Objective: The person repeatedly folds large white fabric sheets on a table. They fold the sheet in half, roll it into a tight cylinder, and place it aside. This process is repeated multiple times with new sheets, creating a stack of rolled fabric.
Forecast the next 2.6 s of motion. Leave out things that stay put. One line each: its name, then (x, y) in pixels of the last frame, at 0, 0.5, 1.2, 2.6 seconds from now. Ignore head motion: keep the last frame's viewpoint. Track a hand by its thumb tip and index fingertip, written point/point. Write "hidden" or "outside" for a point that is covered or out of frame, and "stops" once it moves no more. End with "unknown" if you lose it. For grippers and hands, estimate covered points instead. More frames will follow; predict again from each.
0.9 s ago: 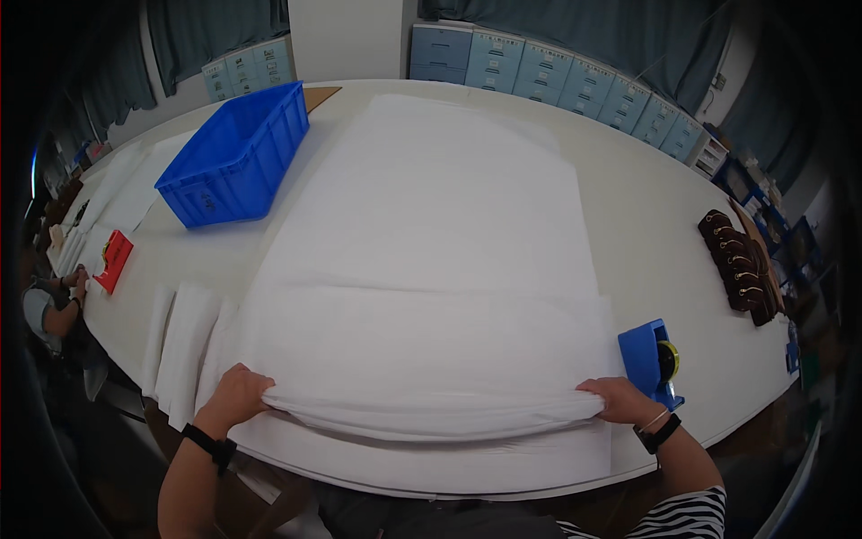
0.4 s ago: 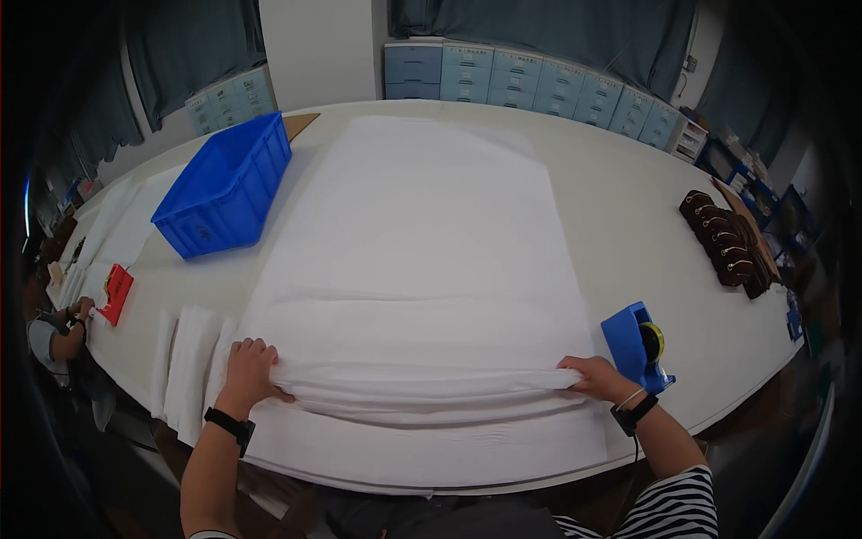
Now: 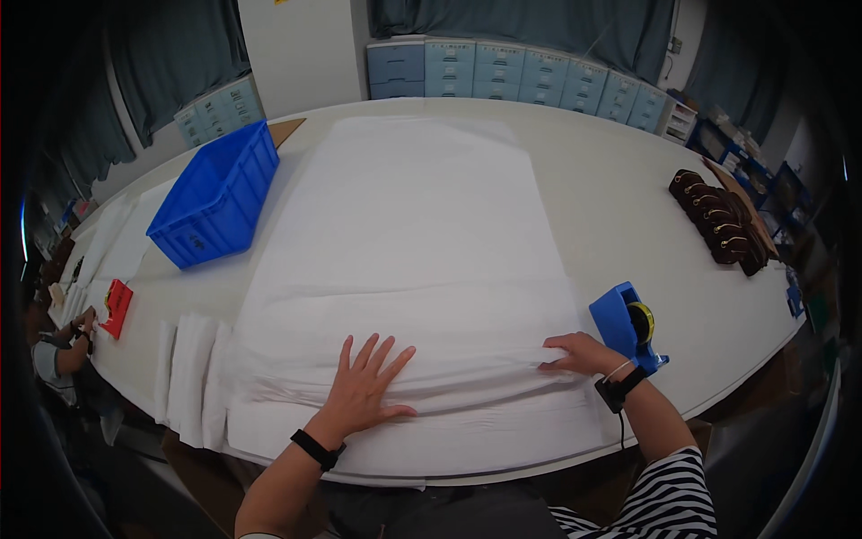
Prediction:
white fabric sheet: (408, 361) (412, 359) (409, 351) (354, 339)
left hand: (410, 403)/(415, 351) (480, 393)/(483, 352) (479, 387)/(484, 353) (372, 329)/(361, 307)
right hand: (542, 369)/(547, 353) (550, 361)/(562, 342) (571, 362)/(555, 365) (378, 397)/(368, 360)

